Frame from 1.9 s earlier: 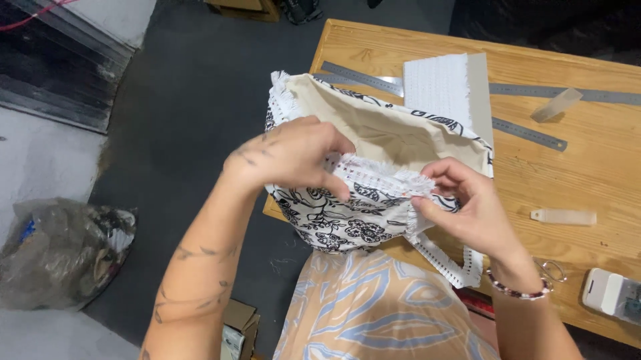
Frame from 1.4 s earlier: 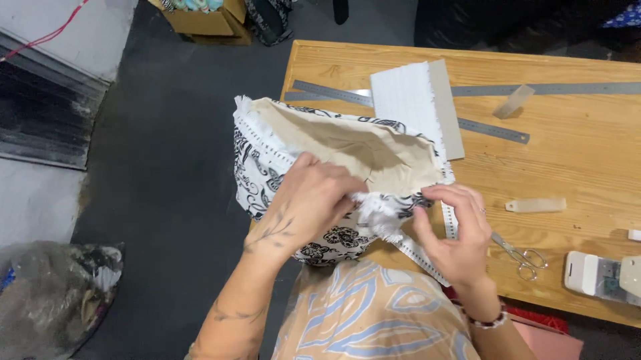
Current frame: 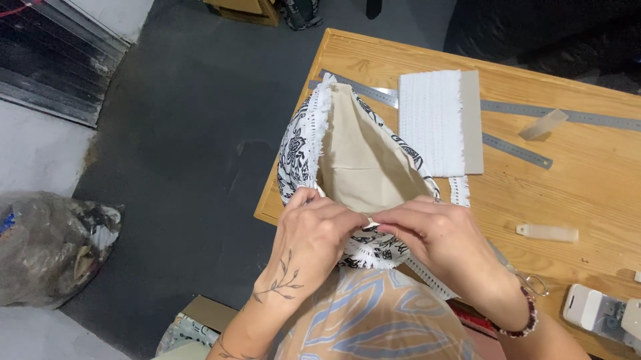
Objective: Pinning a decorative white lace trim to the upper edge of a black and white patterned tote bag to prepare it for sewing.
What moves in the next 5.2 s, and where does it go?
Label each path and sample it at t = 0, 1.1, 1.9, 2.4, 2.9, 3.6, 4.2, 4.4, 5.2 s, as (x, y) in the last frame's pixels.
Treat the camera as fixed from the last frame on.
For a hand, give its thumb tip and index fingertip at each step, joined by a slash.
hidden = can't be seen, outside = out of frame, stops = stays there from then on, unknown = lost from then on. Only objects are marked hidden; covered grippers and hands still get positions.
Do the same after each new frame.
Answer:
black and white patterned tote bag: (351, 175) (353, 173) (359, 176) (361, 176) (365, 181) (370, 183) (368, 179) (365, 177) (347, 175)
left hand: (349, 213)/(368, 221) (370, 217)/(379, 211) (371, 221)/(371, 225) (369, 228)/(366, 237) (359, 222)/(370, 224) (362, 202)/(378, 201) (391, 223)/(393, 219) (391, 212)/(383, 214) (363, 176)/(368, 177)
right hand: (383, 230)/(374, 219) (381, 232)/(377, 224) (383, 229)/(379, 224) (392, 247)/(392, 221) (407, 231)/(398, 223) (411, 218)/(403, 203) (407, 232)/(402, 218) (399, 225)/(397, 216) (383, 175)/(379, 181)

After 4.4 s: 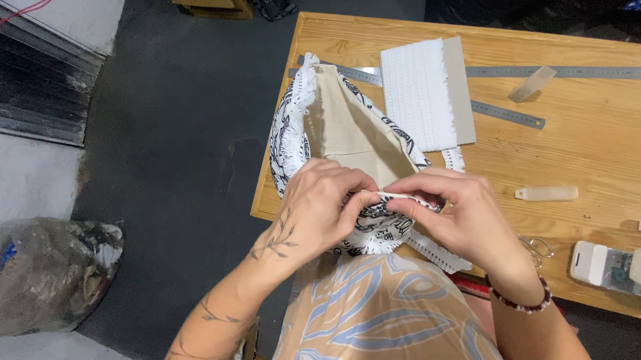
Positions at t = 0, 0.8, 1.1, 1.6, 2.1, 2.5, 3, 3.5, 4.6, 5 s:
black and white patterned tote bag: (349, 160) (330, 161) (322, 162) (332, 163) (329, 155) (327, 151) (311, 147) (317, 146) (335, 159) (334, 159)
white fringed lace trim: (376, 243) (376, 243) (376, 243) (376, 243) (376, 243) (323, 189) (325, 211) (344, 179) (356, 144) (349, 152)
left hand: (378, 193)/(372, 196) (346, 160)/(352, 161) (309, 148)/(337, 147) (246, 122)/(310, 95) (331, 170)/(336, 172) (319, 187)/(325, 177) (332, 221)/(324, 215) (342, 209)/(353, 220) (342, 153)/(346, 151) (334, 162)/(337, 157)
right hand: (389, 205)/(386, 196) (367, 156)/(365, 163) (358, 158)/(355, 162) (365, 159)/(366, 163) (365, 157)/(359, 164) (361, 155)/(357, 160) (340, 174)/(341, 174) (334, 206)/(380, 209) (373, 165)/(370, 157) (376, 181)/(376, 177)

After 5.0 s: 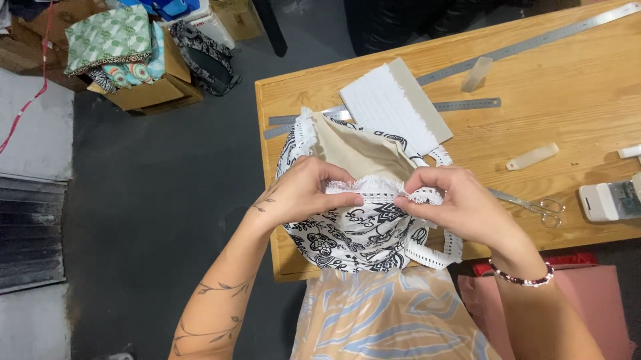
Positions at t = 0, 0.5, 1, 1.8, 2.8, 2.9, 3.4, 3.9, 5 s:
black and white patterned tote bag: (356, 200) (357, 198) (356, 199) (356, 202) (355, 202) (356, 200) (353, 196) (353, 195) (364, 171)
white fringed lace trim: (379, 190) (383, 195) (384, 196) (382, 192) (376, 193) (380, 192) (389, 188) (392, 182) (397, 149)
left hand: (359, 203)/(357, 197) (363, 209)/(361, 202) (363, 207)/(368, 199) (363, 203)/(368, 197) (351, 204)/(352, 202) (354, 210)/(366, 189) (386, 206)/(385, 197) (384, 199)/(384, 195) (383, 182)/(382, 182)
right hand: (402, 205)/(400, 202) (402, 211)/(405, 195) (407, 208)/(401, 192) (406, 204)/(400, 199) (400, 197)/(394, 199) (404, 197)/(397, 195) (405, 201)/(397, 195) (402, 193)/(393, 192) (475, 129)/(477, 124)

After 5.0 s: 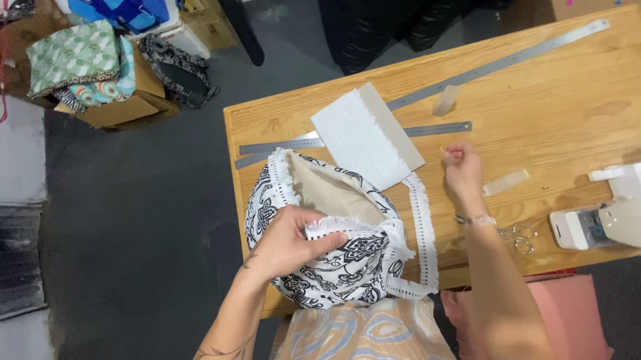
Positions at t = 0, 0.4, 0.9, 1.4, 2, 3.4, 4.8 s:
black and white patterned tote bag: (322, 230) (314, 237) (307, 241) (305, 237) (308, 237) (307, 242) (319, 270)
white fringed lace trim: (346, 226) (340, 232) (336, 236) (335, 232) (344, 231) (352, 262) (352, 253)
small sewing pin: (443, 151) (354, 252) (347, 250) (350, 245) (346, 254) (361, 282) hidden
left hand: (342, 242)/(342, 240) (344, 240)/(313, 258) (338, 244)/(312, 262) (338, 242)/(325, 258) (335, 243)/(332, 251) (349, 273)/(363, 259) (319, 274)/(325, 262)
right hand: (446, 157)/(447, 151) (362, 256)/(366, 256) (348, 254)/(354, 259) (352, 247)/(362, 248) (351, 252)/(351, 251) (361, 289)/(363, 284) (367, 263)/(369, 236)

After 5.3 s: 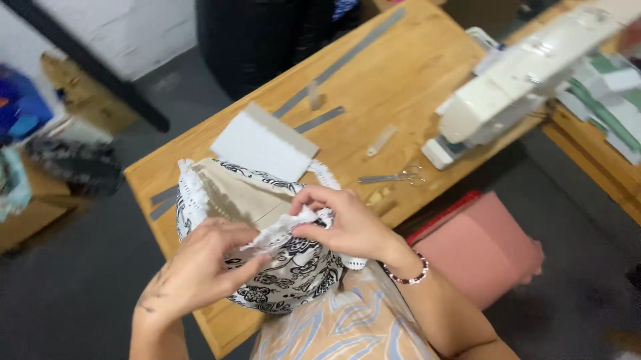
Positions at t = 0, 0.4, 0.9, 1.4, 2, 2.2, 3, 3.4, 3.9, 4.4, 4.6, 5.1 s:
black and white patterned tote bag: (260, 235) (326, 223) (300, 204) (284, 234) (279, 236) (257, 247) (271, 266) (276, 267) (260, 264) (263, 250) (267, 247) (264, 243)
white fringed lace trim: (282, 230) (312, 224) (305, 236) (271, 313) (263, 320) (216, 345) outside outside outside (207, 318) (209, 296) (229, 300)
left hand: (272, 258)/(257, 260) (294, 255)/(287, 251) (219, 242)/(238, 242) (226, 300)/(244, 284) (206, 327)/(219, 312) outside/(140, 353) outside outside outside (180, 306)/(172, 301) (181, 296)/(185, 294) (166, 284)/(178, 289)
right hand: (292, 231)/(291, 217) (334, 245)/(327, 223) (372, 236)/(364, 222) (334, 255)/(319, 245) (334, 167)/(327, 166) (339, 154)/(339, 147) (369, 214)/(367, 186) (387, 201)/(389, 204) (389, 169)/(398, 162) outside/(202, 294) (207, 317)/(210, 274) (254, 356)/(237, 313)

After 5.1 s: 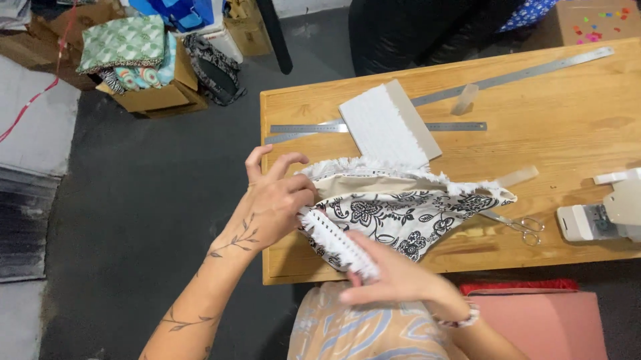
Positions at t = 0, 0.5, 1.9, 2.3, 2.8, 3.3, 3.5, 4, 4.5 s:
black and white patterned tote bag: (396, 212) (363, 180) (356, 191) (354, 192) stops
white fringed lace trim: (339, 242) (381, 239) (333, 250) (327, 257) (320, 262) (317, 253) (316, 250) (312, 247) (318, 244)
left hand: (294, 197)/(305, 207) (279, 172)/(271, 185) (309, 225)/(319, 230) (311, 232)/(312, 229) (290, 251)/(318, 240) (293, 250)/(312, 233) (288, 244)/(309, 234) (285, 243)/(307, 232) (294, 237)/(314, 225)
right hand: (342, 301)/(334, 255) (482, 300)/(465, 270) (346, 223)/(347, 225) (346, 231)/(340, 226) (326, 248)/(319, 237) (335, 232)/(332, 228) stops

